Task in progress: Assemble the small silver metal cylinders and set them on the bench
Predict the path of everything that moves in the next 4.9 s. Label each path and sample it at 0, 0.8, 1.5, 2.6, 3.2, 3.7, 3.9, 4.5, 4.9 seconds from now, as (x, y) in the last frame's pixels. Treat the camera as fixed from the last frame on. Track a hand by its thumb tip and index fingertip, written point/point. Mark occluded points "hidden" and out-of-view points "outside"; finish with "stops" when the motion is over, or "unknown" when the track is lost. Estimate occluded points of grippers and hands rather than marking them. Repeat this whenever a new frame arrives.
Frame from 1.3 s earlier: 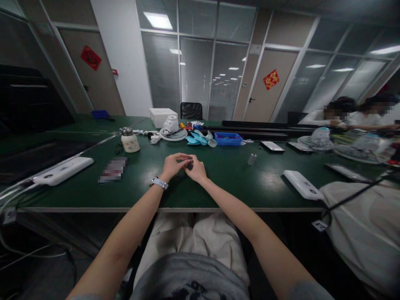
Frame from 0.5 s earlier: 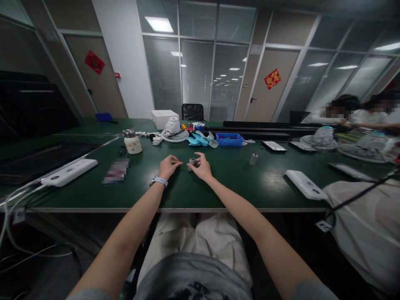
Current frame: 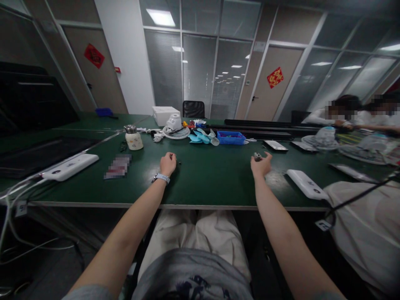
small silver metal cylinder: (254, 158) (254, 158) (254, 158) (254, 158) (256, 157) (233, 148) (201, 155) (191, 161) (194, 161)
left hand: (174, 155)/(175, 155) (168, 158)/(173, 161) (170, 159)/(175, 162) (171, 159)/(175, 162) (171, 159)/(176, 162) (174, 159)/(178, 162) (182, 156)/(186, 157) (183, 152)/(181, 153) (182, 160)/(180, 161)
right hand: (253, 158)/(264, 153) (177, 165)/(181, 162) (259, 151)/(261, 153) (261, 155)/(262, 155) (254, 156)/(267, 150) (230, 149)/(240, 139) (200, 156)/(206, 144) (188, 163)/(195, 148) (191, 164)/(197, 151)

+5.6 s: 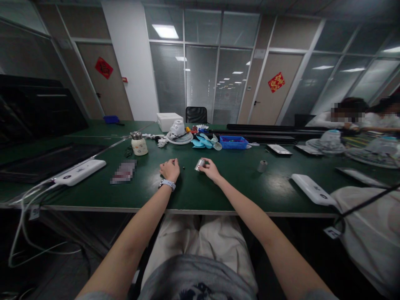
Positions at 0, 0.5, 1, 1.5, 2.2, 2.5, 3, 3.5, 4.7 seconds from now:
small silver metal cylinder: (262, 167) (262, 167) (262, 167) (262, 167) hidden hidden hidden hidden (197, 166)
small silver metal cylinder: (200, 165) (241, 152) (252, 160) stops
left hand: (176, 159)/(176, 162) (177, 160)/(177, 163) (177, 160)/(177, 163) (176, 160)/(176, 163) (177, 161)/(177, 164) (177, 161)/(177, 164) (178, 161)/(178, 164) (178, 161)/(178, 164) (194, 162)/(195, 161)
right hand: (198, 167)/(201, 159) (238, 153)/(243, 148) (251, 159)/(256, 157) (191, 165)/(193, 163) (250, 153)/(250, 154) (257, 153)/(256, 154) (258, 154)/(258, 154) (254, 157)/(266, 154) (191, 169)/(194, 164)

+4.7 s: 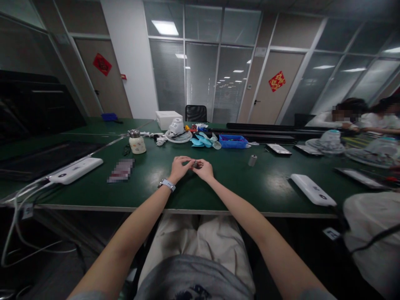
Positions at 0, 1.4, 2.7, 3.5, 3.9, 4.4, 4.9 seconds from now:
small silver metal cylinder: (196, 165) (216, 159) (263, 166) stops
small silver metal cylinder: (252, 160) (252, 160) (252, 160) (252, 160) (252, 160) (244, 154) (198, 163)
left hand: (193, 161)/(194, 161) (182, 162)/(179, 167) (173, 160)/(176, 160) (175, 160)/(177, 160) (175, 161)/(177, 161) (179, 159)/(179, 160) (195, 162)/(195, 160)
right hand: (189, 168)/(193, 163) (214, 158)/(216, 157) (181, 167)/(184, 167) (266, 160)/(267, 161) (255, 155)/(265, 147) (239, 155)/(249, 145) (194, 166)/(197, 151)

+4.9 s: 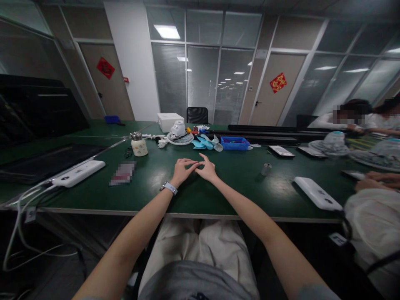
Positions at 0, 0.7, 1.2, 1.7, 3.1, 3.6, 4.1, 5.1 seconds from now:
small silver metal cylinder: (266, 169) (266, 169) (266, 169) (266, 169) (266, 169) hidden hidden (246, 153)
small silver metal cylinder: (200, 166) (196, 166) (203, 165) (244, 153) (255, 164) stops
tiny dark screw: hidden (186, 169) (185, 169) (185, 169) (200, 159) hidden hidden hidden
left hand: (197, 164)/(197, 163) (186, 168)/(183, 168) (175, 164)/(181, 166) unknown
right hand: (195, 169)/(199, 153) (191, 170)/(195, 161) (202, 162)/(201, 163) (240, 154)/(244, 150) (203, 160)/(203, 160) (264, 156)/(264, 157) (260, 157)/(259, 158) (240, 156)/(248, 147)

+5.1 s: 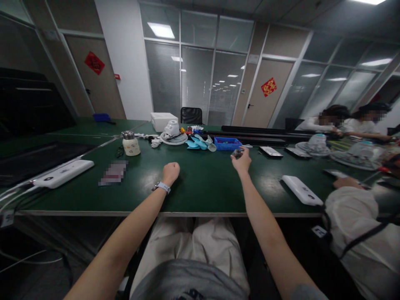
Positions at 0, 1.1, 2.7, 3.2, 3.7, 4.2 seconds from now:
small silver metal cylinder: (238, 153) (186, 168) hidden (260, 171) stops
left hand: (175, 165)/(179, 170) (180, 167)/(177, 167) (176, 163)/(175, 166) (173, 162)/(174, 166) stops
right hand: (232, 156)/(240, 148) (182, 174)/(185, 167) unknown

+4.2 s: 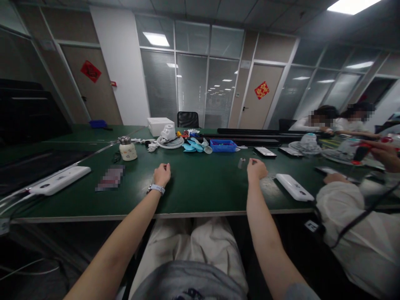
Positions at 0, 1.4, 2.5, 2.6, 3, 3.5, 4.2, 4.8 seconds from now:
small silver metal cylinder: (241, 163) hidden (186, 170) (187, 170) (187, 170) (195, 166) (233, 159) (244, 161)
left hand: (169, 164)/(169, 167) (170, 165)/(169, 167) (186, 166)/(186, 166) (184, 164)/(185, 164) (175, 170)/(173, 170) (166, 167)/(172, 170) (166, 169)/(169, 172) (169, 169)/(173, 172)
right hand: (251, 160)/(252, 160) (234, 159)/(241, 150) (182, 175)/(183, 160) (182, 174)/(183, 161) (180, 176)/(184, 166) (195, 164)/(193, 164) (230, 158)/(235, 156) (238, 161)/(253, 159)

